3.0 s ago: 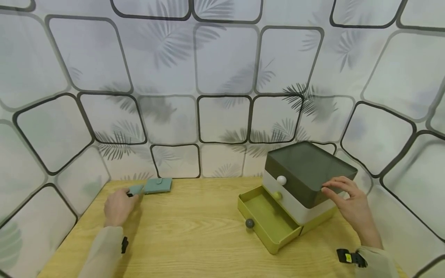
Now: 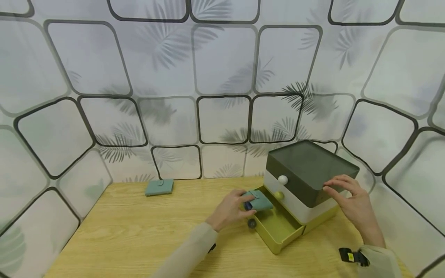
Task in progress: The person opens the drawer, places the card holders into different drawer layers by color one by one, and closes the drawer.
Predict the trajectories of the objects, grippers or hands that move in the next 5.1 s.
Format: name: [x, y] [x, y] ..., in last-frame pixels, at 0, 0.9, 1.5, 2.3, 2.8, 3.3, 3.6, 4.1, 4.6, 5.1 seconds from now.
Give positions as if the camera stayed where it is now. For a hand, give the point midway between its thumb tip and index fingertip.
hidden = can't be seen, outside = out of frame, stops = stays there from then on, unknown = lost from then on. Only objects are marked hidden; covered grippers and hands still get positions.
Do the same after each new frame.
left hand: [256, 204] [260, 201] [252, 197] [222, 192] [203, 194] [172, 187] [161, 191] [160, 192] [163, 196] [164, 197]

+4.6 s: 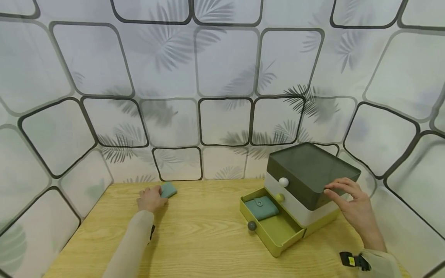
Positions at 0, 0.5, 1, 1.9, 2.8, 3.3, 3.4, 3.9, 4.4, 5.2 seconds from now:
teal card holder: [165, 191] [165, 191] [166, 190] [186, 181] [218, 183] [234, 188] [239, 191] [262, 206] [274, 221] [277, 223]
left hand: [164, 197] [164, 198] [165, 196] [184, 188] [215, 191] [230, 195] [234, 198] [256, 209] [268, 221] [260, 207]

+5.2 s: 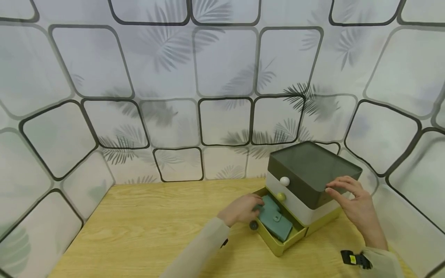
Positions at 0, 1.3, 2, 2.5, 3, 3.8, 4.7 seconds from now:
yellow-green drawer with dark knob: [273, 222] [272, 222] [275, 221] [277, 219] [282, 217] [286, 214] [285, 214]
left hand: [262, 207] [253, 229] [259, 224] [261, 223] [270, 217] [273, 212] [271, 212]

